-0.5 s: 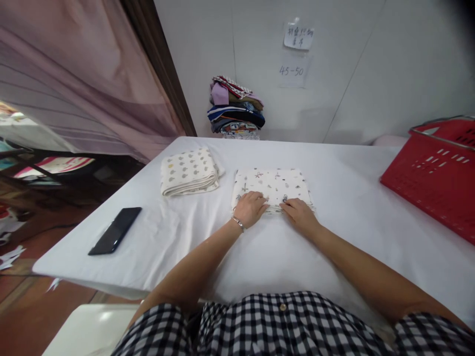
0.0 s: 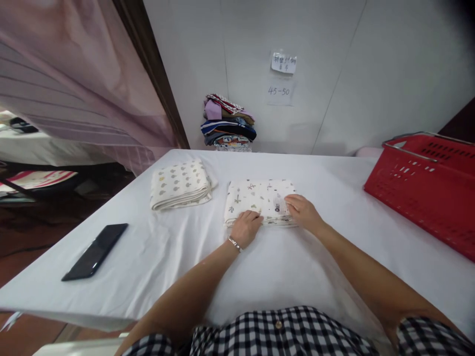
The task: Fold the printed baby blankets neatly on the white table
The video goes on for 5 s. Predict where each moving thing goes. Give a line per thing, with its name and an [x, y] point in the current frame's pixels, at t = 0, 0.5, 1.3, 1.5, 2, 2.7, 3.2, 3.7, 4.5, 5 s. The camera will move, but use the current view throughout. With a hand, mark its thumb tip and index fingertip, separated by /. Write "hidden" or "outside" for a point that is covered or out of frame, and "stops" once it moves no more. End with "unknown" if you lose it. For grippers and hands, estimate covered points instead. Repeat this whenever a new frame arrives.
left hand: [260, 223]/[263, 221] [253, 206]/[251, 207] [246, 213]/[243, 204] [254, 198]/[246, 192] [250, 193]/[242, 185] [251, 202]/[247, 194] [232, 206]/[234, 204] [234, 228]/[229, 216] [223, 224]/[223, 223] [255, 214]/[253, 204]
right hand: [287, 208]/[281, 205] [285, 213]/[283, 205] [276, 195]/[277, 189] [276, 195]/[278, 189] [275, 195]/[276, 189] [266, 205]/[266, 196] [261, 220]/[258, 209] [263, 221]/[259, 211] [262, 226]/[255, 215] [265, 226]/[258, 216]

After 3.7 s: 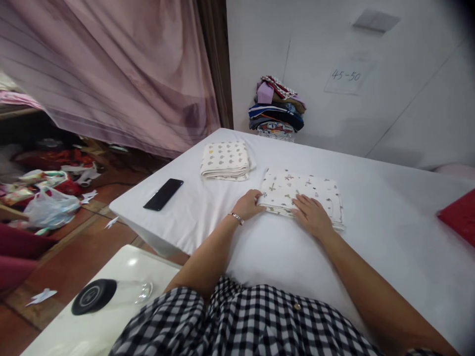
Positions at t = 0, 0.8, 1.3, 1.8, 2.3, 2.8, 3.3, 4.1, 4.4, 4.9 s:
left hand: [265, 208]/[262, 197] [256, 202]/[255, 201] [288, 201]/[287, 192] [286, 205]/[285, 196] stops
right hand: [294, 210]/[291, 201] [292, 215]/[286, 203] [296, 216]/[290, 204] [341, 208]/[338, 213] [332, 211]/[334, 217] [337, 215]/[338, 218] [335, 214]/[338, 217] [335, 214]/[338, 215] [339, 213]/[338, 214] [338, 215]/[340, 220]

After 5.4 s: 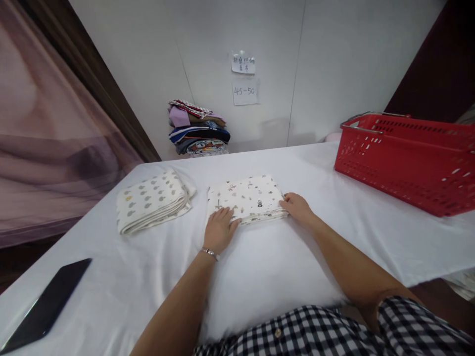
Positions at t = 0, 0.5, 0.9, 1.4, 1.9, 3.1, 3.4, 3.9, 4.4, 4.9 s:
left hand: [238, 220]/[235, 212] [238, 220]/[235, 213] [238, 220]/[235, 213] [238, 219]/[236, 215] [238, 219]/[239, 222] [221, 217]/[220, 220] [211, 217]/[211, 221] [232, 223]/[231, 218] [232, 221]/[232, 222] [234, 222]/[233, 224]
right hand: [282, 201]/[285, 204] [275, 192]/[279, 192] [278, 189]/[279, 192] [279, 192]/[279, 190] [268, 192]/[268, 183] [255, 212]/[254, 200] [253, 221]/[251, 207] [254, 217]/[248, 210] [254, 216]/[249, 216] [254, 219]/[250, 220]

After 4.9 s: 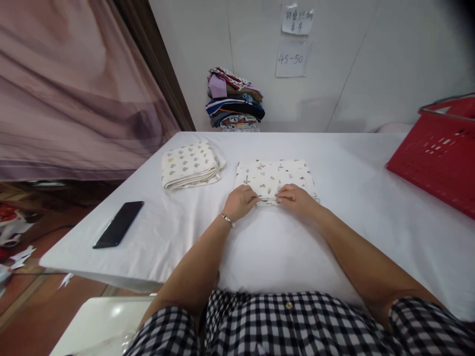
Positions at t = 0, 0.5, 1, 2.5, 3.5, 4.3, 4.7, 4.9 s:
folded white blanket with small animal prints: [274, 182] [273, 182] [275, 181] [274, 183] [271, 184] [263, 174] stops
left hand: [259, 198]/[257, 200] [259, 198]/[255, 204] [269, 184]/[266, 177] [265, 174]/[259, 165] [246, 169]/[237, 167] [277, 160]/[273, 159] [301, 170]/[294, 171] [298, 169]/[294, 171]
right hand: [279, 200]/[274, 200] [286, 192]/[286, 197] [285, 192]/[284, 196] [266, 177]/[268, 169] [303, 168]/[307, 163] [303, 171]/[301, 172] [303, 171]/[299, 169] [302, 171]/[298, 169]

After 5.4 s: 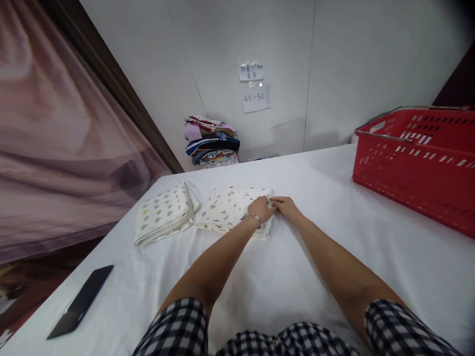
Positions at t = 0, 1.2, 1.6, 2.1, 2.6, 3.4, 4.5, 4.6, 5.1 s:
left hand: [274, 207]/[268, 203] [267, 226]/[269, 218] [271, 237]/[269, 220] [244, 239]/[251, 228] [231, 228]/[236, 225] [221, 230]/[224, 226] [201, 221]/[202, 224] [204, 219]/[200, 222] [203, 224]/[200, 226]
right hand: [274, 204]/[269, 201] [269, 208]/[270, 209] [272, 201]/[269, 199] [259, 217]/[255, 218] [257, 235]/[255, 235] [256, 241]/[256, 239] [259, 237]/[255, 243] [258, 238]/[255, 243] [262, 240]/[258, 246]

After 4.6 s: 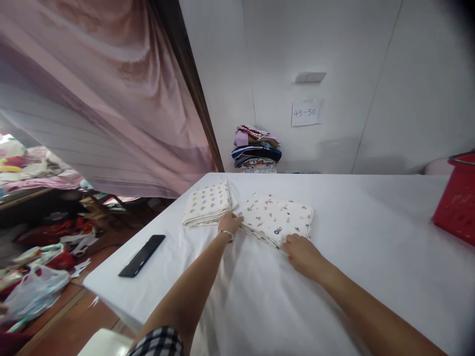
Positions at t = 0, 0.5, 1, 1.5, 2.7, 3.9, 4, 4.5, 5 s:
left hand: [241, 217]/[236, 219] [238, 221]/[236, 222] [236, 221]/[235, 224] [254, 224]/[251, 213] [257, 227]/[254, 219] [233, 231]/[234, 221] [235, 231]/[234, 222] [232, 228]/[235, 223] [232, 228]/[235, 222]
right hand: [294, 253]/[289, 257] [298, 257]/[294, 261] [298, 260]/[292, 260] [296, 258]/[291, 258] [293, 255]/[299, 266] [285, 266]/[277, 248] stops

